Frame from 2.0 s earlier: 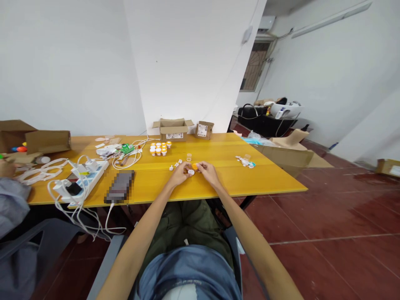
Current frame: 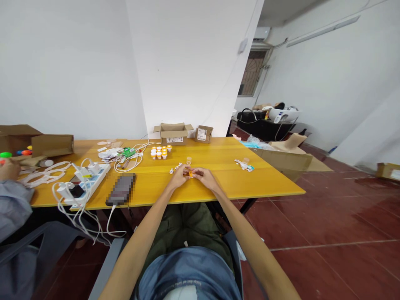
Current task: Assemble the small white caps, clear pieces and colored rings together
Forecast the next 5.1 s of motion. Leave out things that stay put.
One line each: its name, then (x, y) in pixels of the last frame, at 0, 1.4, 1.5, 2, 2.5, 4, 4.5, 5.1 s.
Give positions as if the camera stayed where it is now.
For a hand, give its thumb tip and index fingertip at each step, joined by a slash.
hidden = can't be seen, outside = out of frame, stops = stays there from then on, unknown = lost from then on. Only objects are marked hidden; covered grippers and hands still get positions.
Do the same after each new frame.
small white plastic piece: (176, 167) (176, 167) (176, 167) (176, 167) (176, 167) (176, 168) (170, 164) (166, 163)
left hand: (190, 178)/(191, 169) (191, 177)/(191, 170) (191, 178)/(192, 170) (193, 176)/(193, 173) (192, 176)/(193, 173) (176, 170)/(176, 167) (172, 163)/(171, 166) (171, 162)/(168, 162)
right hand: (190, 175)/(190, 175) (191, 174)/(191, 174) (191, 174)/(191, 174) (192, 173)/(191, 174) (192, 173)/(191, 174) (191, 172)/(190, 171) (181, 174)/(178, 172) (172, 174)/(167, 172)

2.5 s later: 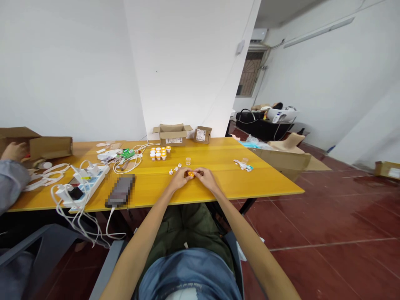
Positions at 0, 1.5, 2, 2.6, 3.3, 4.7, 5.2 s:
small white plastic piece: (176, 169) (175, 169) (169, 165) (166, 164) hidden hidden hidden
left hand: (192, 177)/(193, 174) (176, 171)/(176, 168) (172, 164)/(170, 167) (170, 163)/(167, 163) (176, 168)/(175, 166) stops
right hand: (191, 173)/(190, 175) (191, 172)/(189, 172) (180, 175)/(177, 173) (172, 175)/(167, 173) (177, 167)/(172, 168) stops

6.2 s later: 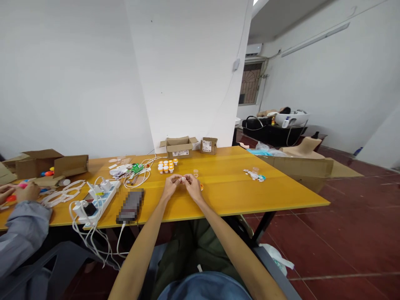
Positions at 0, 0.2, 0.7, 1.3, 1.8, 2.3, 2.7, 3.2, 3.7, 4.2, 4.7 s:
small white plastic piece: (183, 178) (183, 179) (183, 180) (184, 180) (179, 176) (180, 177) (177, 176) (174, 175) (179, 177) stops
left hand: (183, 180)/(183, 178) (184, 180)/(182, 180) (182, 180)/(180, 180) (186, 181)/(181, 181) (182, 178)/(176, 179) (183, 179)/(177, 179) (180, 177)/(176, 178) (175, 176)/(173, 177) (181, 179)/(178, 179) stops
right hand: (182, 179)/(181, 180) (181, 179)/(181, 180) (181, 179)/(181, 180) (183, 180)/(182, 180) (191, 179)/(185, 175) (185, 184)/(181, 184) (182, 183)/(179, 184) (178, 184)/(175, 185) (181, 177)/(180, 176) stops

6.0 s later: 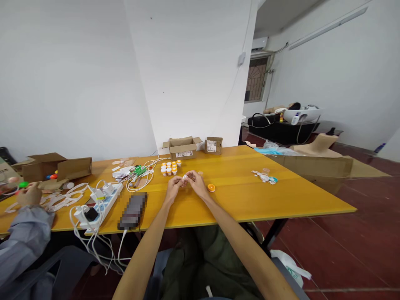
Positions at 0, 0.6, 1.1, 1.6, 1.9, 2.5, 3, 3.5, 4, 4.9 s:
orange ring cap: (211, 187) (211, 187) (211, 187) (211, 187) (211, 187) (211, 187) (211, 187) (211, 187) (210, 187) (197, 184)
small white plastic piece: (185, 178) (185, 178) (184, 178) (185, 178) (185, 177) (185, 177) (184, 178) (214, 176) (215, 181) hidden
left hand: (186, 180)/(184, 182) (186, 180)/(183, 182) (186, 180)/(183, 182) (187, 180)/(183, 182) (187, 180)/(184, 181) (186, 180)/(183, 180) (186, 180)/(182, 179) (194, 187)/(192, 185) (212, 192)/(210, 188) (201, 187)/(197, 185)
right hand: (184, 178)/(184, 177) (184, 178)/(182, 177) (184, 179)/(183, 178) (184, 178)/(183, 177) (184, 178)/(184, 178) (184, 178)/(183, 177) (183, 178)/(182, 178) (211, 175)/(211, 178) (213, 180)/(213, 181) (197, 183)/(197, 182)

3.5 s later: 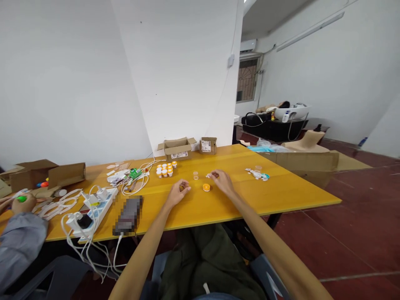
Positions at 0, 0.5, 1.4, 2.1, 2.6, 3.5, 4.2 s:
orange ring cap: (206, 187) (206, 187) (193, 184) (191, 182) stops
left hand: (190, 188)/(188, 186) (208, 191)/(206, 188) (197, 187)/(193, 185) (194, 186)/(192, 180) stops
right hand: (206, 175)/(207, 178) (209, 180)/(208, 181) (193, 184)/(193, 183) stops

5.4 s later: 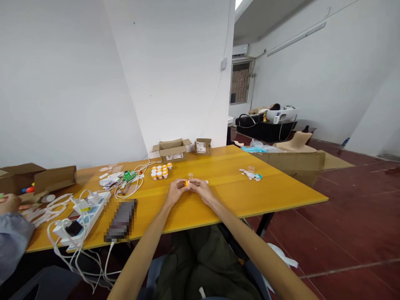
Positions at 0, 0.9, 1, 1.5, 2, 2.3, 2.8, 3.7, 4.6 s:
right hand: (186, 185)/(187, 183) (187, 184)/(187, 185) (187, 184)/(187, 186) (187, 184)/(187, 185) (187, 183)/(187, 187) (187, 182)/(188, 188) (187, 183)/(187, 187) (186, 181)/(187, 189) (202, 181)/(198, 180)

